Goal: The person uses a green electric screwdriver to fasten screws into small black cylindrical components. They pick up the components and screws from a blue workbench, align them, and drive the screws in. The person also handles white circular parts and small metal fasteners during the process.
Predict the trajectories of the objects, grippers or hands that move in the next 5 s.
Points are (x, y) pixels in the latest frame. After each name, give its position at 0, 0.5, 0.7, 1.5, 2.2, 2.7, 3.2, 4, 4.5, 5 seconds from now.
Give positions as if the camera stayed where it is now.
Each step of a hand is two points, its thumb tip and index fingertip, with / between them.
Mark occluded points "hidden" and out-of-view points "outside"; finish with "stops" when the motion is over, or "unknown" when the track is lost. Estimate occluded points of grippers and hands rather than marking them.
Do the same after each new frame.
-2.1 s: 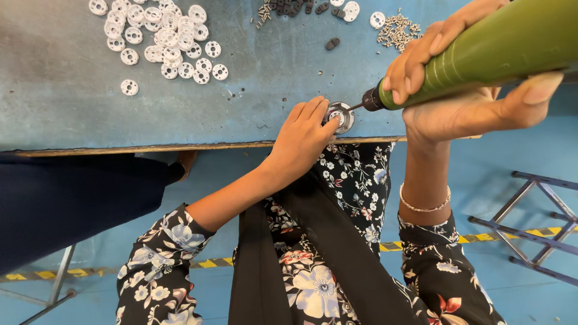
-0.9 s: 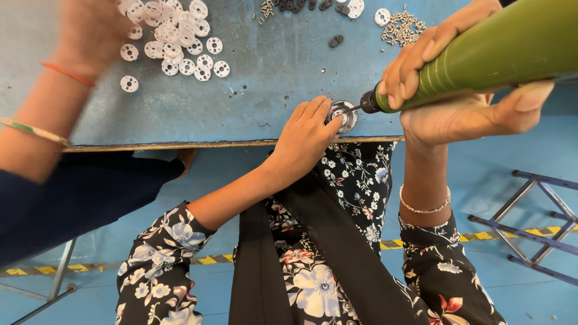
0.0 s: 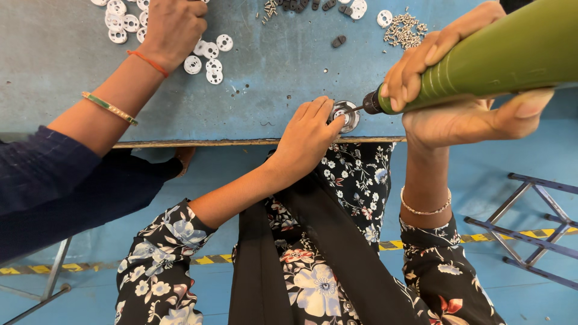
green electric screwdriver: (483, 61) (478, 60) (477, 54) (555, 59) (566, 63) (551, 59) (551, 66) (538, 77) (518, 71) (509, 65)
left hand: (335, 133)/(338, 117) (335, 131)/(339, 117) (336, 133)/(339, 118) (334, 71)/(330, 55) (352, 113)/(348, 107) (358, 115)/(357, 91) (351, 136)/(351, 64) (352, 141)/(349, 93) (343, 137)/(346, 118) (349, 136)/(345, 114)
right hand: (559, 109)/(441, 60) (535, 105)/(428, 59) (523, 94)/(422, 56) outside/(544, 49) outside/(567, 44) outside/(544, 48) outside/(550, 54) outside/(516, 74) outside/(483, 63) outside/(463, 65)

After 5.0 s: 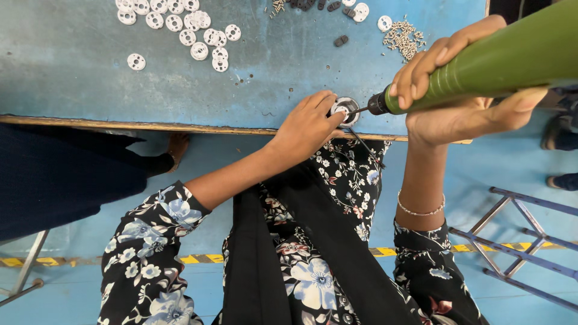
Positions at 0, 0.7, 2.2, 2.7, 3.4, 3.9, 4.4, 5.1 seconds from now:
green electric screwdriver: (483, 67) (479, 58) (472, 42) (451, 39) outside outside stops
black finned cylindrical component with wire: (344, 112) (345, 111) (344, 109) (343, 108) (344, 119) (359, 112) (384, 150) (360, 126)
left hand: (341, 136)/(339, 114) (340, 133)/(339, 115) (351, 126)/(337, 83) (351, 124)/(336, 82) (351, 136)/(348, 98) (356, 117)/(353, 93) (403, 174)/(389, 125) (342, 118)/(365, 117)
right hand: (544, 108)/(445, 64) (522, 100)/(427, 61) (531, 75)/(424, 45) (520, 59)/(404, 51) outside (393, 139)/(400, 116) (401, 154)/(401, 143) (373, 141)/(378, 134)

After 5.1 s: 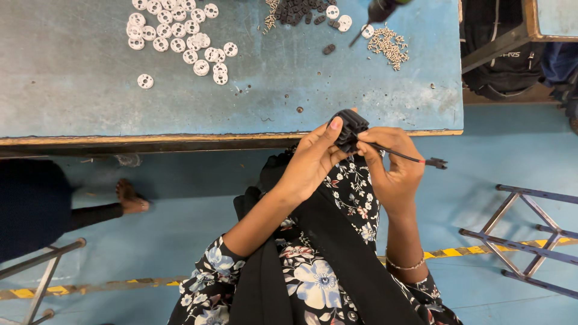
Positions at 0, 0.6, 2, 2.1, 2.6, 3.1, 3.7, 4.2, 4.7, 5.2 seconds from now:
black finned cylindrical component with wire: (349, 130) (342, 137) (349, 138) (350, 138) (328, 109) (329, 110) (328, 108) (325, 108) (319, 112) (327, 112)
small black cable clamp: hidden hidden hidden hidden hidden hidden (324, 9) (329, 77) (329, 103) (332, 107)
left hand: (331, 123)/(354, 121) (329, 117)/(356, 131) (325, 122)/(369, 151) (325, 122)/(368, 152) (329, 123)/(328, 89) (324, 129)/(334, 110) (331, 125)/(332, 109) (331, 123)/(309, 101) (328, 123)/(319, 97) (327, 111)/(324, 104)
right hand: (363, 143)/(367, 136) (353, 156)/(353, 145) (365, 140)/(371, 132) (365, 142)/(372, 133) (337, 126)/(336, 115) (340, 139)/(332, 129) (325, 15)/(326, 3) (334, 84)/(340, 77) (330, 110)/(332, 104) (337, 114)/(339, 109)

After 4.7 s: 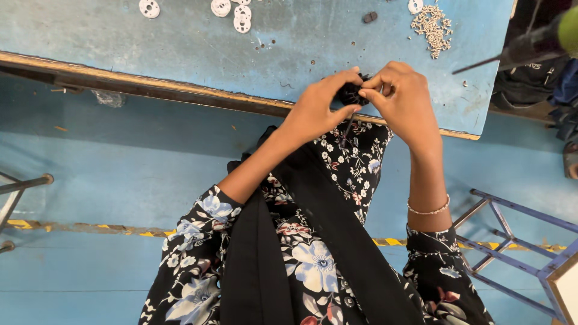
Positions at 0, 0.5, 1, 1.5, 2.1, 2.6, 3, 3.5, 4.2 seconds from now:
green electric screwdriver: (555, 38) (555, 38) (555, 38) (555, 38) outside outside outside outside outside
black finned cylindrical component with wire: (352, 92) (357, 94) (360, 89) (364, 91) stops
small metal screw: hidden hidden hidden hidden (442, 65) (465, 89) (460, 79) (435, 48) (462, 53)
left hand: (358, 106)/(356, 76) (358, 93)/(357, 85) (358, 87)/(355, 83) (363, 89)/(358, 85) stops
right hand: (363, 92)/(367, 87) (368, 99)/(370, 93) (425, 33)/(430, 25) (430, 31)/(437, 31) (441, 72)/(442, 64) (466, 89)/(475, 86) (460, 80)/(475, 77) (432, 50)/(450, 50) outside

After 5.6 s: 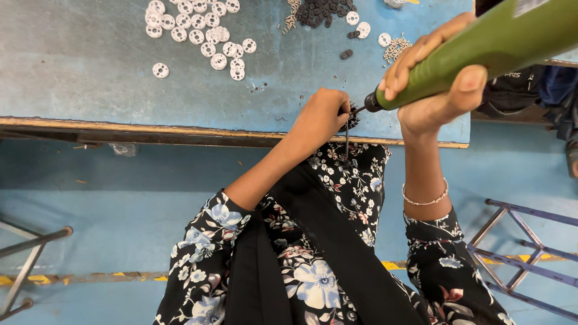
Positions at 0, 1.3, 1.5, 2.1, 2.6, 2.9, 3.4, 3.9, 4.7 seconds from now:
green electric screwdriver: (470, 52) (466, 42) (461, 41) (453, 38) (446, 39) (442, 41) (467, 46) outside outside
left hand: (344, 114)/(343, 112) (344, 113)/(342, 109) (344, 112)/(342, 109) (344, 112)/(343, 108) (343, 112)/(342, 109) (344, 112)/(343, 109) (346, 113)/(345, 108) (411, 84)/(408, 79) (414, 64)/(414, 60)
right hand: (480, 75)/(429, 59) (506, 56)/(434, 46) (495, 55)/(430, 43) (490, 44)/(426, 37) (473, 49)/(422, 40) (470, 54)/(421, 39) (538, 48)/(445, 47) outside/(577, 66) outside/(573, 75)

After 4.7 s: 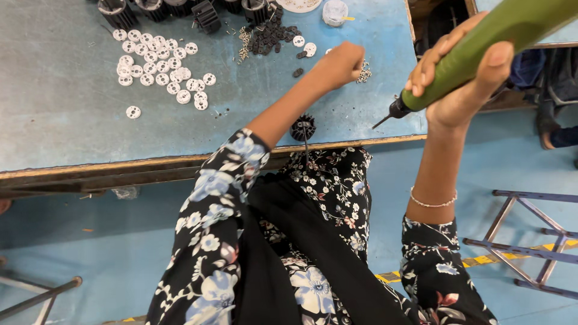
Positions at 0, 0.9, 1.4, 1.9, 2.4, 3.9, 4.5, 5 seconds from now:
green electric screwdriver: (474, 50) (428, 53) (399, 54) (352, 55) (335, 56) (338, 51) (331, 52) (332, 52)
small metal screw: hidden (321, 114) (310, 117) hidden hidden hidden hidden hidden
left hand: (355, 71)/(353, 67) (320, 119)/(321, 93) (311, 121)/(311, 96) (278, 143)/(297, 107) (304, 144)/(296, 109) (302, 143)/(295, 121) (303, 142)/(291, 116) (303, 140)/(285, 110)
right hand: (509, 64)/(452, 56) (501, 56)/(412, 48) (467, 60)/(386, 53) (374, 66)/(336, 58) (348, 63)/(320, 58) (357, 55)/(325, 56) (348, 55)/(321, 55) (351, 59)/(319, 56)

